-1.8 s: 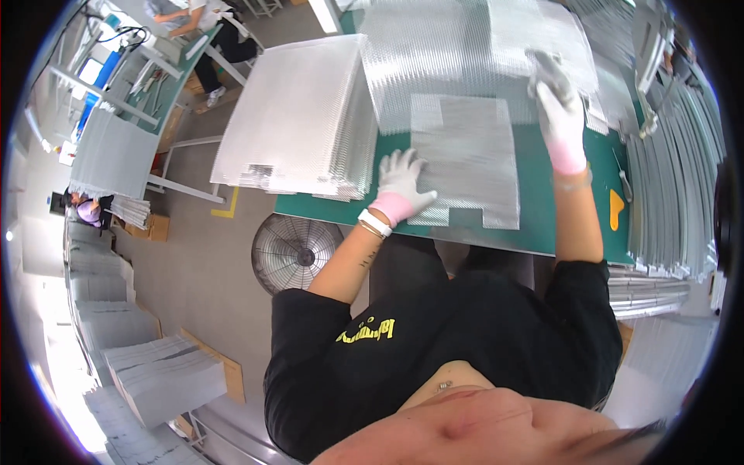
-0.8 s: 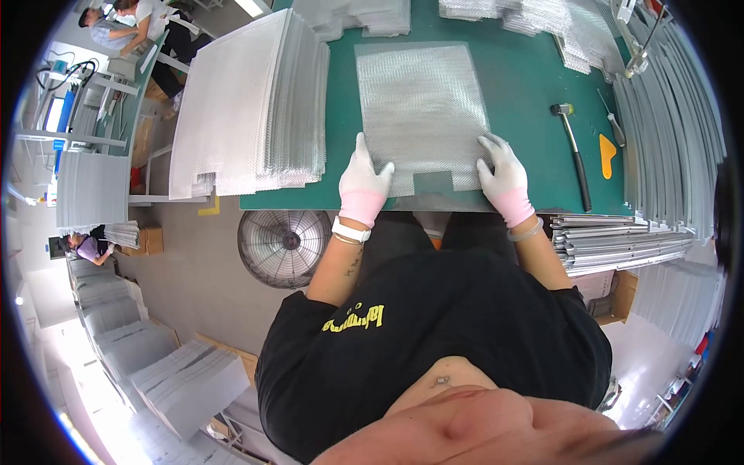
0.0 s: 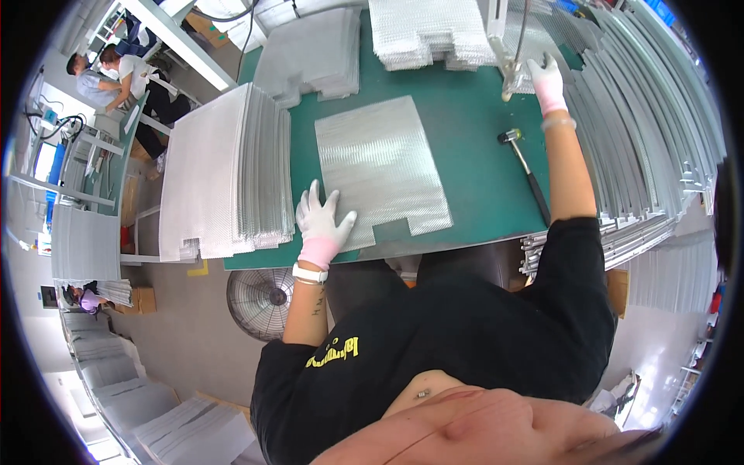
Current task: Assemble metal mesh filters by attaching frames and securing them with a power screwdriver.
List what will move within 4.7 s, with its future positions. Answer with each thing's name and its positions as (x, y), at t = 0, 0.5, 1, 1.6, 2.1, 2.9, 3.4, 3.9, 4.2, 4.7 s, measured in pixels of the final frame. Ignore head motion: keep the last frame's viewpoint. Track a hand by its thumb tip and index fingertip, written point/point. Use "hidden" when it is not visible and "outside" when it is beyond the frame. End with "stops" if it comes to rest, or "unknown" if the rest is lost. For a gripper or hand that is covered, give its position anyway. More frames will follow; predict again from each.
notched coarse mesh sheet: (529, 41) (548, 12) (524, 3) outside outside (364, 127) (361, 150) (369, 173) stops
left hand: (351, 218)/(333, 192) (329, 253)/(297, 230) (341, 245)/(319, 217) (397, 221)/(387, 188) (399, 214)/(390, 182) (319, 241)/(310, 227) (344, 244)/(318, 234) (352, 229)/(321, 217) (356, 228)/(327, 216) (353, 229)/(321, 212)
right hand: (524, 58)/(540, 51) (530, 37)/(536, 36) (534, 21)/(537, 17) (557, 12)/(563, 8) (499, 20)/(492, 2) (487, 174)/(470, 156) (454, 191)/(460, 146) (422, 193)/(435, 146) (425, 196)/(436, 158) (423, 195)/(432, 166)

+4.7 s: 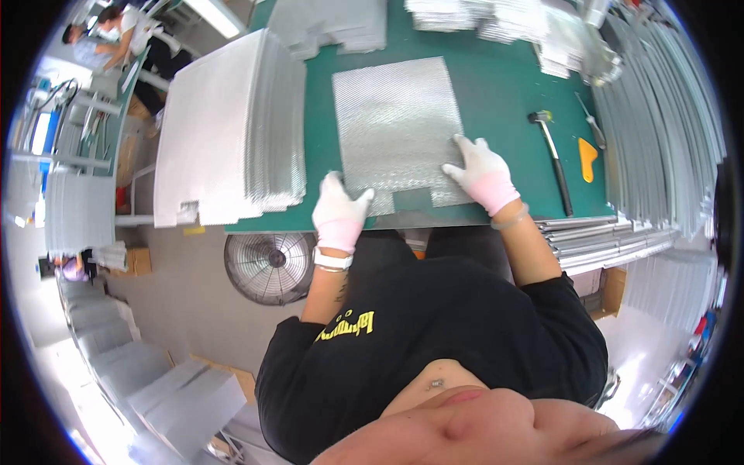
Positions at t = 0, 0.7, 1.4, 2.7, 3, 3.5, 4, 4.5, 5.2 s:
left hand: (370, 192)/(337, 171) (344, 195)/(339, 158) (480, 227)/(503, 186) (476, 210)/(498, 182) (476, 208)/(497, 181) (477, 209)/(500, 182) (478, 206)/(497, 179) (476, 206)/(496, 180) (483, 209)/(501, 182)
right hand: (449, 165)/(461, 136) (580, 271)/(586, 264) (570, 307)/(586, 299) (574, 308)/(585, 295) (575, 308)/(584, 293) (576, 307)/(585, 294) (575, 307)/(585, 294) (575, 307)/(582, 296) (582, 303)/(590, 295)

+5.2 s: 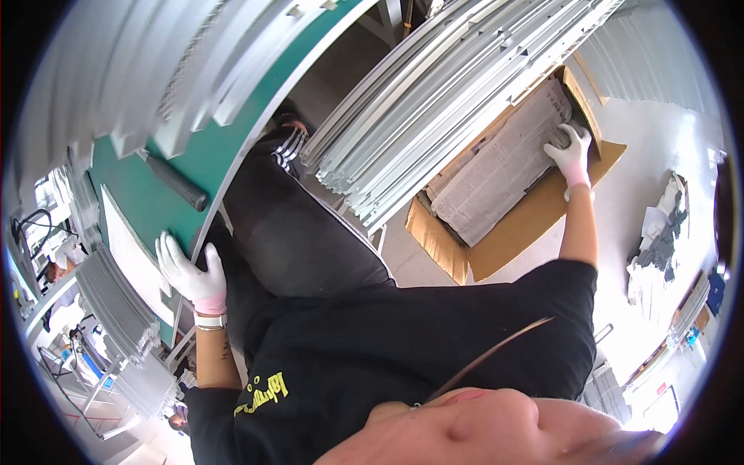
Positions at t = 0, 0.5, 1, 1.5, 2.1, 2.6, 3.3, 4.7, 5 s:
notched coarse mesh sheet: (135, 256) (135, 256) (135, 256) (135, 256) (135, 256) (135, 256) (151, 266) (150, 272) (161, 280)
bunch of olive plastic latches: (563, 136) (311, 322) (92, 158) (127, 78) (120, 90) stops
single olive plastic latch: hidden hidden hidden hidden (144, 88) (214, 349) (204, 306) (212, 294) (209, 299)
left hand: (204, 246)/(167, 235) (284, 338)/(247, 322) (80, 137)/(85, 106) (116, 80)/(115, 65) (173, 289)/(155, 276) (213, 342)/(210, 338) (203, 301)/(211, 296) (186, 285)/(163, 262) (202, 287)/(180, 265)
right hand: (552, 149)/(560, 128) (393, 333)/(354, 253) (97, 120)/(111, 103) (161, 75)/(153, 42) (178, 56)/(164, 51) (242, 319)/(235, 315) (215, 294)/(218, 286) (221, 272)/(222, 271) (218, 270)/(221, 272)

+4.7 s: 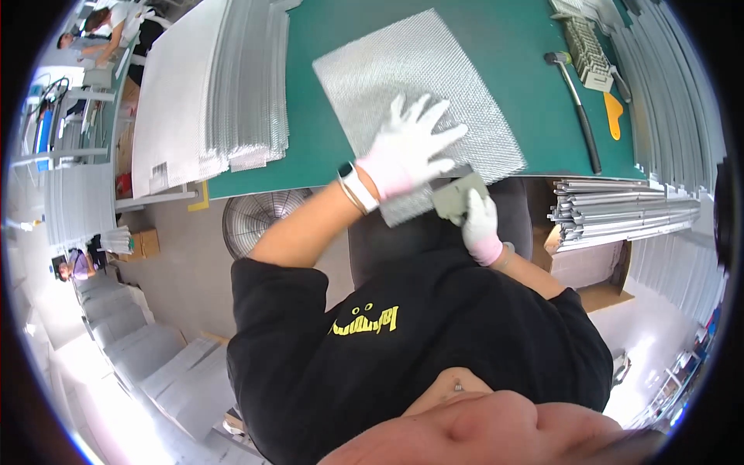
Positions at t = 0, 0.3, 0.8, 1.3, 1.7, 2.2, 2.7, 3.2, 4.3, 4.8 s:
notched coarse mesh sheet: (416, 107) (421, 128) (419, 116) (432, 113) (434, 103) (412, 48) (404, 55) (404, 55) (404, 55) (411, 57)
single olive plastic latch: (459, 196) (483, 200) (468, 195) (444, 194) (458, 187) (437, 157) (413, 127) stops
aluminium frame strip: hidden hidden hidden hidden hidden hidden (596, 205) (436, 172) (496, 208) (501, 221)
left hand: (447, 163)/(460, 124) (471, 184)/(480, 149) (458, 174)/(470, 147) (345, 91)/(336, 77) (446, 201)/(453, 144) (448, 147)/(458, 112) (483, 228)/(493, 203) (270, 169)/(292, 155) (421, 192)/(422, 173) (466, 105)/(475, 105)
right hand: (471, 188)/(455, 185) (491, 187)/(480, 189) (457, 192)/(445, 199) (495, 115)/(515, 89) (551, 154)/(554, 140) (583, 227)/(574, 228) (578, 192)/(559, 186) (618, 204)/(601, 189) (478, 107)/(469, 123) (506, 153)/(508, 116)

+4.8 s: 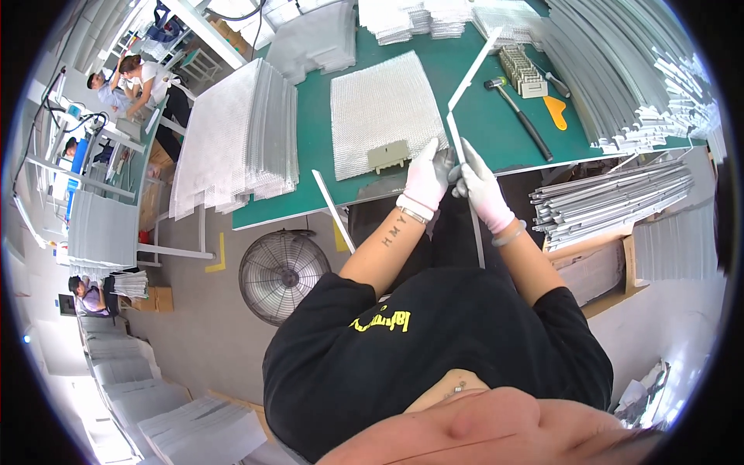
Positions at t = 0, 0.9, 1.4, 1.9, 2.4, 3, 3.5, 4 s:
notched coarse mesh sheet: (385, 114) (380, 106) (383, 104) (386, 112) (381, 113) (369, 93) outside outside
single olive plastic latch: (388, 155) (386, 143) (385, 144) (392, 153) (391, 156) (381, 168) (312, 84) (351, 50)
aluminium frame strip: (475, 227) (476, 225) (473, 226) (483, 211) (484, 213) (488, 207) (449, 128) (452, 111)
left hand: (429, 141)/(436, 140) (432, 127)/(432, 122) (424, 126)/(433, 123) (434, 143)/(442, 136) (335, 166)/(345, 151) (323, 195)/(317, 179) (250, 131)/(247, 117) (296, 90)/(291, 79)
right hand: (464, 167)/(462, 141) (458, 168)/(456, 145) (458, 176)/(455, 152) (435, 119)/(438, 115) (445, 132)/(445, 132) (466, 132)/(456, 118) (436, 29)/(440, 31) (446, 42)/(463, 52)

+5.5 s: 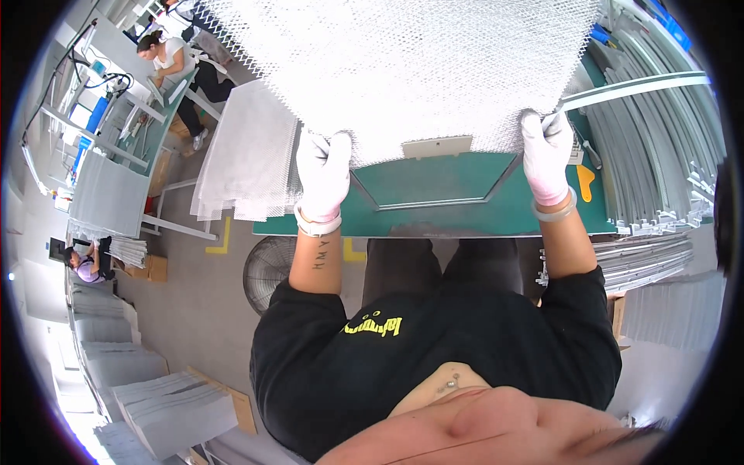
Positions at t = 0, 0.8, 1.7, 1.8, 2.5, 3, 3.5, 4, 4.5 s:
notched coarse mesh sheet: (424, 52) (424, 82) (428, 122) (429, 129) (427, 146) (455, 275) (455, 280) (458, 282) (441, 189)
single olive plastic latch: (437, 146) (433, 171) (434, 193) (433, 195) (427, 196) (431, 202) (432, 203) (432, 191) (433, 169)
aluminium frame strip: (505, 177) (503, 174) (540, 137) (540, 139) (504, 159) (511, 213) (512, 218) (515, 220) (503, 160)
left hand: (341, 132)/(334, 145) (348, 144)/(347, 128) (366, 172)/(360, 155) (368, 178)/(362, 162) (335, 150)/(334, 133) (397, 247)/(413, 216) (392, 210)/(402, 201) (456, 204)/(463, 198) (326, 245)/(351, 223)
right hand: (523, 109)/(523, 112) (522, 121)/(517, 95) (507, 154)/(511, 126) (502, 158)/(508, 132) (526, 105)/(523, 107) (543, 286)/(559, 277) (540, 291)/(557, 285) (539, 289)/(556, 278) (546, 187)/(536, 169)

